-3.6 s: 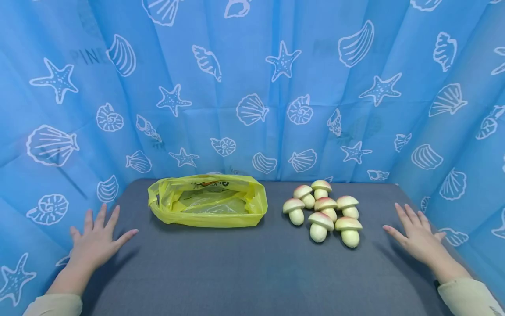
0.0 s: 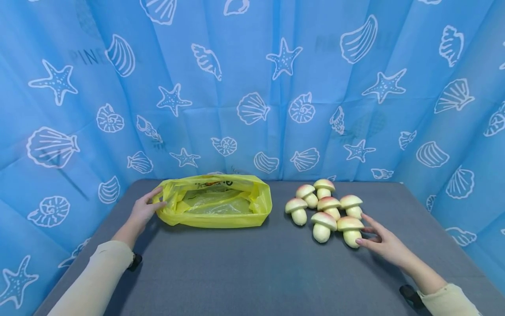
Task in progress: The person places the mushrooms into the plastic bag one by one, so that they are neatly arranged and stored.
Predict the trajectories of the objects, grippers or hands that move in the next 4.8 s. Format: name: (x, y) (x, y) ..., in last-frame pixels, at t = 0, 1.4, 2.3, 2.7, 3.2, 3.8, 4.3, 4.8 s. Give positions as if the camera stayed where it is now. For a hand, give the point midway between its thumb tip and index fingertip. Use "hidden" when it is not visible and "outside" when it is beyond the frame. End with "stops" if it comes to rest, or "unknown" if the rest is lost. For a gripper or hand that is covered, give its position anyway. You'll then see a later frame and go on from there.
toy mushroom: (350, 231) (352, 230) (356, 230) (360, 226) (351, 216) (329, 209) (312, 203) (300, 200)
right hand: (365, 226) (359, 224) (361, 222) (366, 219) (358, 210) (335, 202) (318, 196) (307, 193)

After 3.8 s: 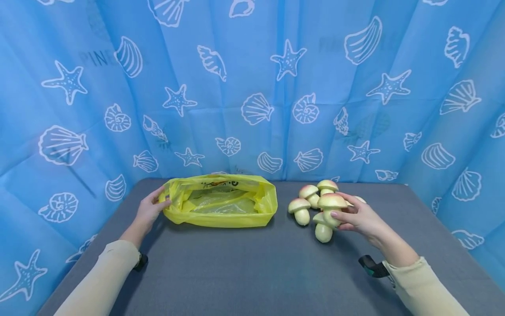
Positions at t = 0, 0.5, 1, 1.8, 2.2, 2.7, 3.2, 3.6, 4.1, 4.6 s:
toy mushroom: (332, 209) (315, 203) (303, 200) (291, 197) (285, 195) (272, 188) (259, 189) (245, 191) (238, 193) (220, 194)
right hand: (338, 202) (320, 196) (310, 193) (299, 190) (292, 188) (279, 184) (266, 185) (253, 188) (244, 191) (227, 192)

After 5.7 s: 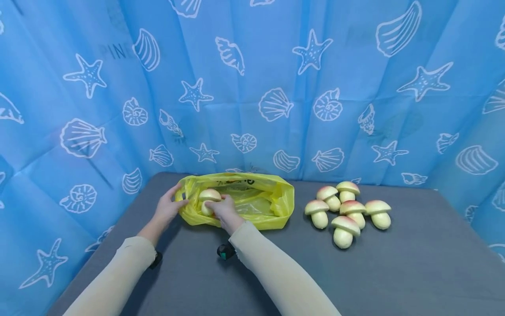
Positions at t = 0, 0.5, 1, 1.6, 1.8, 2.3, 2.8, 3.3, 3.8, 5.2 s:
right hand: (217, 199) (215, 205) (216, 204) (221, 193) (222, 193) (223, 194) (228, 195) (239, 184) (277, 176) (363, 200)

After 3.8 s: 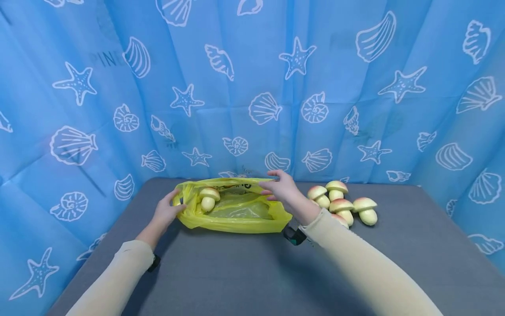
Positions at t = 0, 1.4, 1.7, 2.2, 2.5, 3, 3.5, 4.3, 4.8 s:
toy mushroom: (339, 222) (339, 222) (339, 222) (339, 222) (333, 229) (334, 228) (336, 225) (331, 214) (323, 209)
right hand: (268, 177) (350, 197) (348, 207) (343, 217) (341, 219) (340, 220) (342, 215) (338, 205) (330, 200)

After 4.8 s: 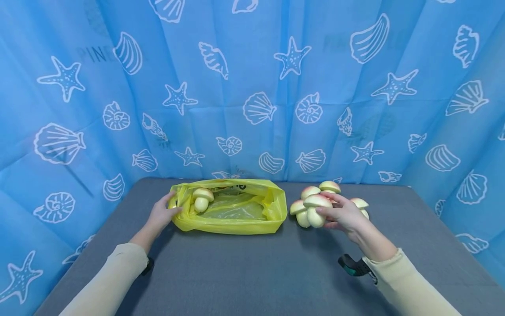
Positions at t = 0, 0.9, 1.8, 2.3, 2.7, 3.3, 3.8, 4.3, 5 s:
toy mushroom: (317, 210) (298, 204) (271, 196) (259, 195) (252, 196) (247, 199) (240, 197) (232, 197) (227, 199)
right hand: (324, 200) (305, 195) (279, 187) (268, 187) (260, 190) (253, 196) (247, 193) (241, 191) (236, 192)

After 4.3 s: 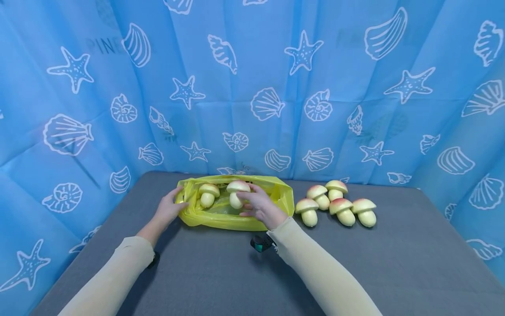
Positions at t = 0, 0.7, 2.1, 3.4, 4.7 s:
right hand: (246, 188) (242, 189) (244, 194) (294, 183) (321, 196)

